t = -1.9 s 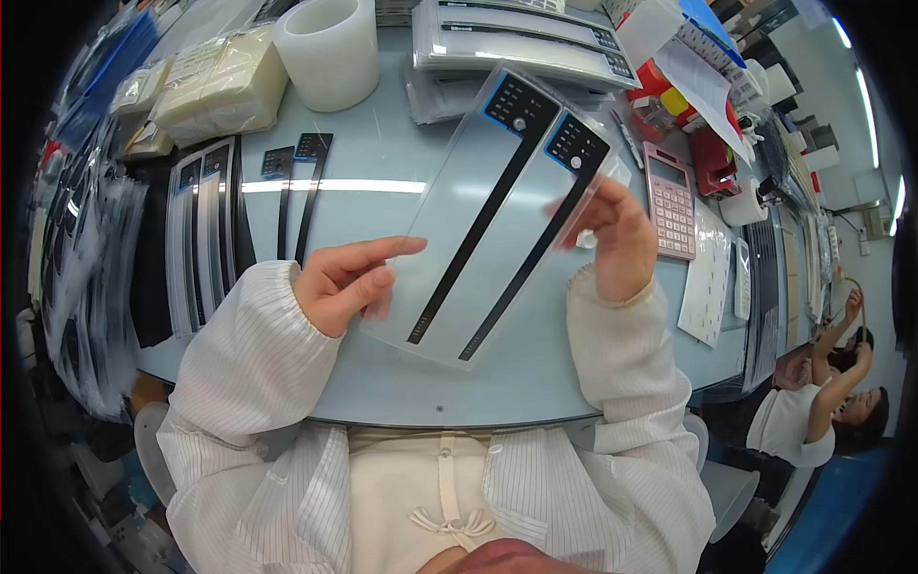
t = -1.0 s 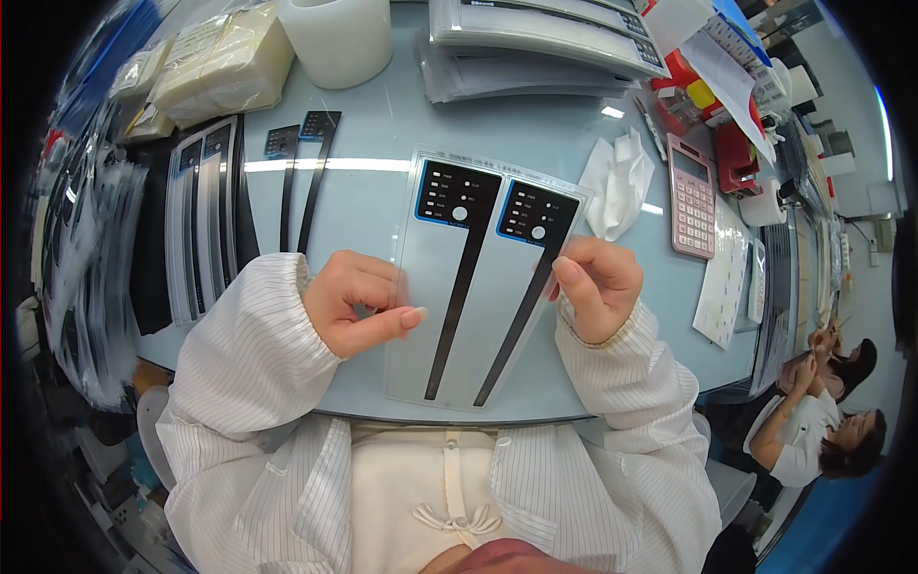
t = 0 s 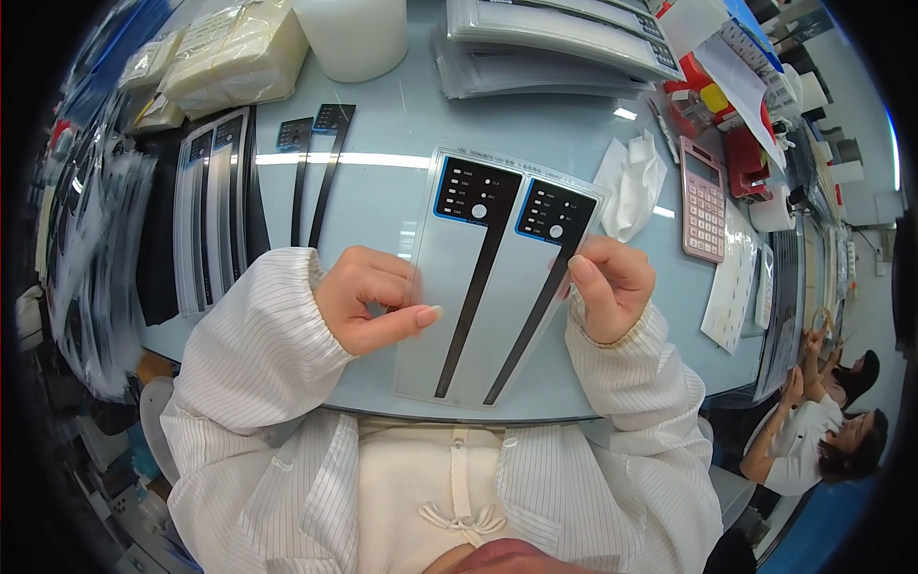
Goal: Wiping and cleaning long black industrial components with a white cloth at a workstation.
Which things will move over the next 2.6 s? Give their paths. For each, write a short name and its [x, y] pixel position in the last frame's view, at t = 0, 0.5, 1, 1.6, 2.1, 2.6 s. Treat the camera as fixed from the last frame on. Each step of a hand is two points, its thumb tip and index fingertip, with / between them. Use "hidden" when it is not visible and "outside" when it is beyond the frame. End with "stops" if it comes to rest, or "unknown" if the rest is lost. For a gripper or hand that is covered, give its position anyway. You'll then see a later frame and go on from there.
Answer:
clear sheet with two black strips: [492, 274] [493, 275] [495, 250] [490, 199] [506, 185] [508, 186]
left hand: [424, 318]/[405, 334] [423, 321]/[405, 335] [430, 301]/[408, 317] [390, 238]/[410, 246] [415, 262]/[427, 202] unknown
right hand: [580, 262]/[567, 275] [580, 263]/[567, 275] [584, 254]/[557, 252] [535, 265]/[525, 230] [558, 241]/[552, 204] [556, 244]/[553, 206]

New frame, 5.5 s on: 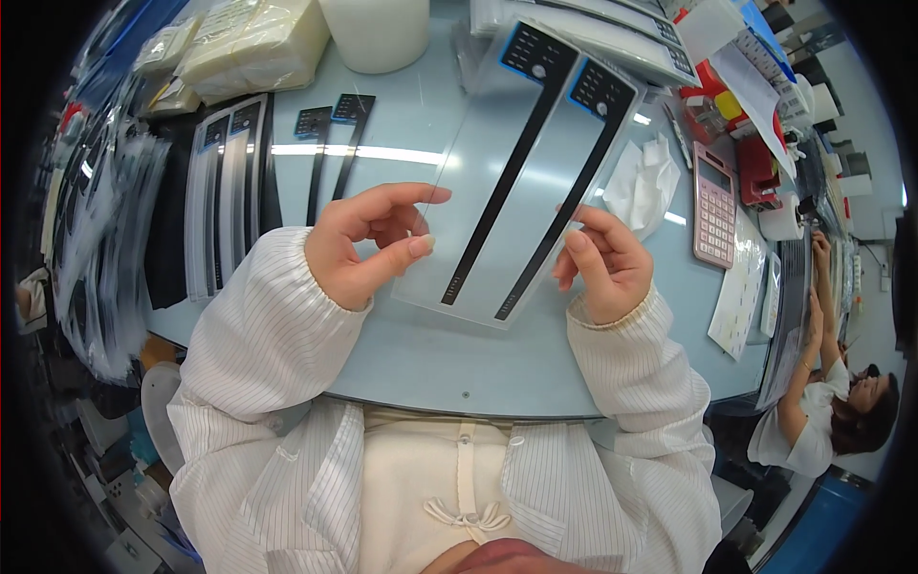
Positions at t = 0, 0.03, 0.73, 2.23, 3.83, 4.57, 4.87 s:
clear sheet with two black strips: [516, 179] [512, 179] [254, 161] [226, 192] stops
clear sheet with two black strips: [602, 20] [602, 20] [602, 20] [595, 12] [524, 160] [532, 171] [526, 169]
white cloth: [641, 184] [641, 184] [641, 184] [641, 184] [479, 139] [479, 163] [587, 122]
left hand: [417, 245]/[435, 193] [414, 242]/[433, 193] [181, 212]/[182, 194] [415, 212]/[431, 197] [410, 207]/[432, 205] stops
right hand: [574, 238]/[565, 209] [574, 236]/[566, 207] [601, 208]/[596, 177] [638, 73]/[635, 61] [405, 301]/[412, 164] [432, 317]/[443, 181] [524, 194]/[578, 101]

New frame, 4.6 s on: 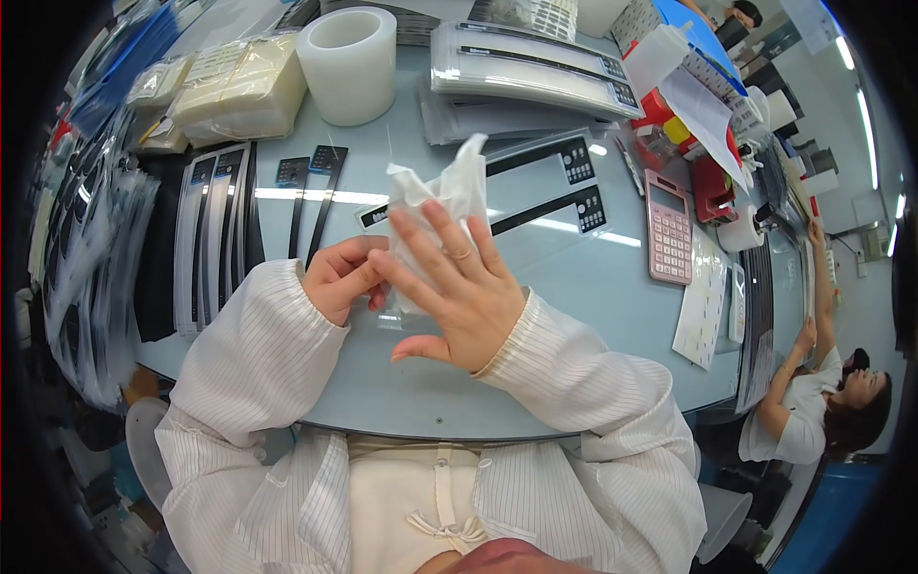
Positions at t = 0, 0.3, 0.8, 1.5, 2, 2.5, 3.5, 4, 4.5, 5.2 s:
clear sheet with two black strips: [488, 212] [482, 211] [475, 211] [467, 168] [503, 169] [497, 171] [508, 227] [444, 227] [462, 248] [461, 253]
white cloth: [439, 208] [534, 165] [517, 178] [402, 224] [571, 171] [515, 200] [490, 254] [497, 276] [581, 193] [576, 196]
left hand: [380, 255]/[401, 251] [384, 253]/[404, 247] [378, 248]/[399, 243] [360, 234]/[380, 226] [366, 238]/[390, 234] [375, 239]/[393, 244] [388, 275]/[427, 267] [391, 259]/[423, 258] [404, 282]/[429, 275] [405, 291]/[427, 286]
right hand: [404, 346]/[409, 225] [481, 234]/[527, 146] [418, 300]/[457, 186] [422, 296]/[390, 269] [609, 163]/[589, 132] [620, 188]/[528, 147] [517, 217]/[492, 187] [475, 240]/[470, 249] [613, 161]/[604, 163] [528, 241]/[527, 245]

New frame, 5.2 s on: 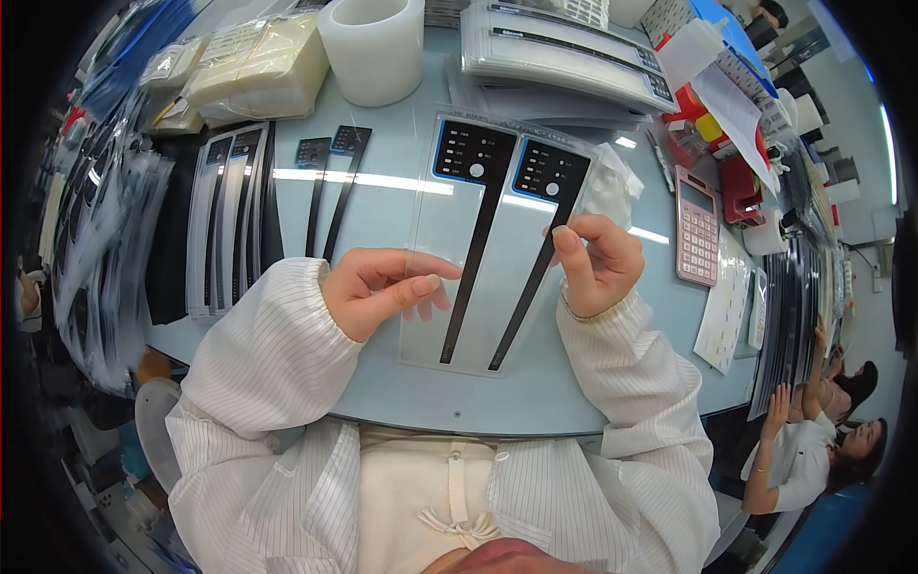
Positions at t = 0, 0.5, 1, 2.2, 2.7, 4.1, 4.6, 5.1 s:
clear sheet with two black strips: [491, 244] [492, 245] [491, 245] [490, 245] [448, 230] [369, 170] [218, 221] [218, 221]
left hand: [428, 281]/[451, 275] [429, 287]/[453, 279] [429, 287]/[452, 279] [429, 283]/[451, 276] [392, 232]/[424, 230] [286, 184]/[288, 131] [191, 229]/[172, 205] [350, 227]/[353, 194]
right hand: [560, 234]/[558, 237] [558, 234]/[557, 240] [550, 236]/[557, 244] [557, 229]/[553, 233] [543, 231]/[526, 227] [524, 237]/[520, 229] [548, 167]/[554, 148] [574, 80]/[572, 61]

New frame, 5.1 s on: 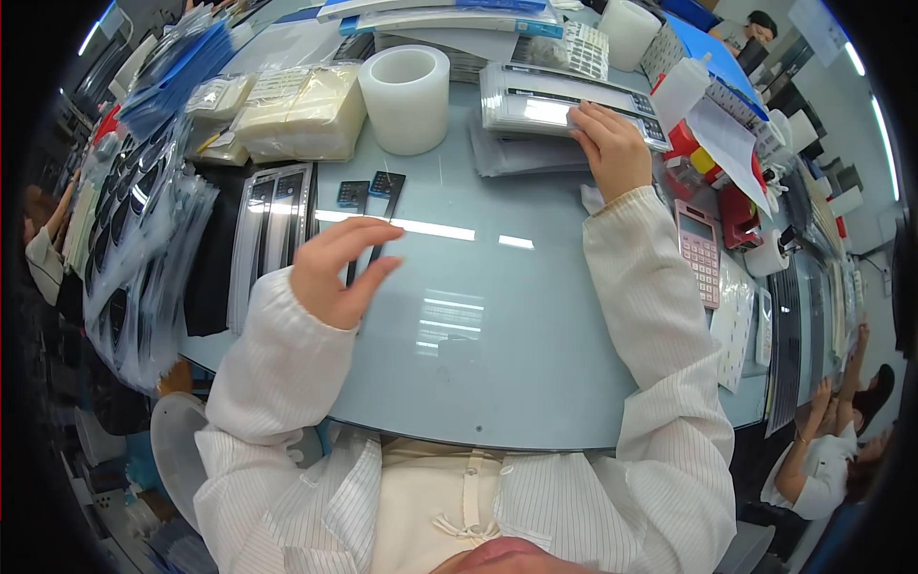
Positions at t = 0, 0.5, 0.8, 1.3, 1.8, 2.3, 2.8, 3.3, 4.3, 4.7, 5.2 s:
clear sheet with two black strips: [574, 103] [591, 173] [545, 287] [514, 242] [494, 197] [514, 236] [517, 242] [520, 240] [533, 230] [507, 192] [524, 250]
white cloth: [592, 199] [592, 199] [592, 199] [592, 199] [628, 200] [490, 226] [481, 268] [580, 172] [468, 335] [508, 276] [625, 157]
left hand: [389, 259]/[392, 231] [436, 258]/[446, 247] [424, 267]/[462, 285] [429, 253]/[457, 252] [428, 247]/[454, 231] [441, 271]/[466, 255] [449, 284]/[474, 270] [439, 265]/[465, 252] [447, 273]/[471, 260] [422, 250]/[447, 236] [451, 274]/[474, 263]
right hand: [576, 129]/[574, 112] [612, 173]/[596, 157] [555, 270]/[516, 267] [666, 168]/[677, 142] [634, 217]/[625, 193] [487, 349]/[486, 240] [482, 382]/[476, 277] [555, 289]/[578, 197] [515, 292]/[482, 253] [599, 210]/[580, 185] [592, 260]/[576, 232]

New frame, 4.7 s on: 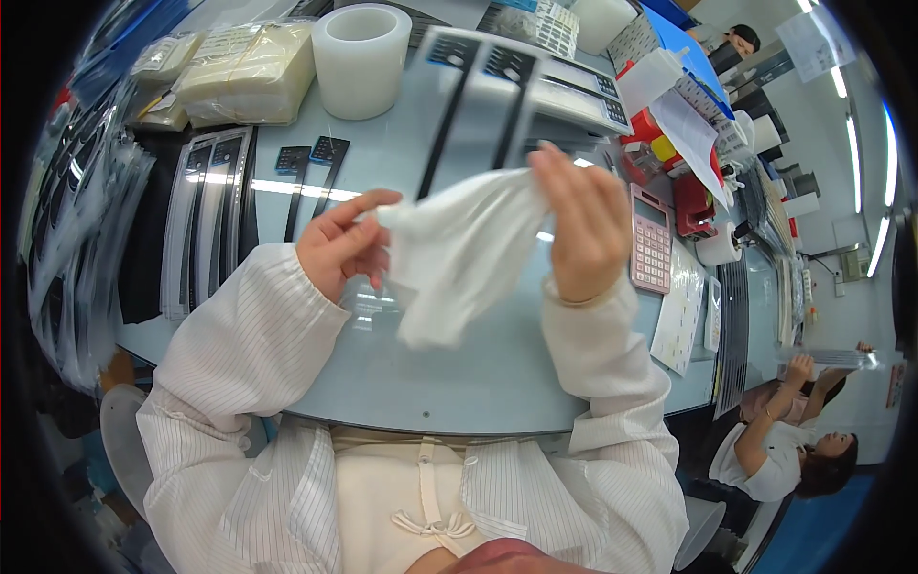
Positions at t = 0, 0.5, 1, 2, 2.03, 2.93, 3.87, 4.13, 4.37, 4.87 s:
clear sheet with two black strips: [466, 161] [479, 225] [495, 252] [484, 229] [491, 232] [491, 285] [488, 281] [488, 277] [488, 250] [458, 218]
white cloth: [459, 251] [600, 135] [425, 260] [574, 195] [577, 198] [588, 183] stops
left hand: [367, 220]/[394, 206] [397, 248]/[422, 236] [394, 279]/[422, 275] [387, 251]/[414, 238] [387, 254]/[415, 241] [415, 348]/[403, 347] [420, 346]/[406, 347] [419, 343]/[405, 345] [414, 315]/[404, 327] [393, 260]/[396, 287]
right hand: [561, 188]/[545, 160] [555, 239]/[542, 209] [437, 280]/[407, 242] [590, 187]/[593, 175] [594, 185]/[597, 175] [592, 222]/[578, 227] [590, 218]/[578, 221] [587, 217]/[578, 212] [591, 213]/[582, 182] [522, 245]/[522, 198]

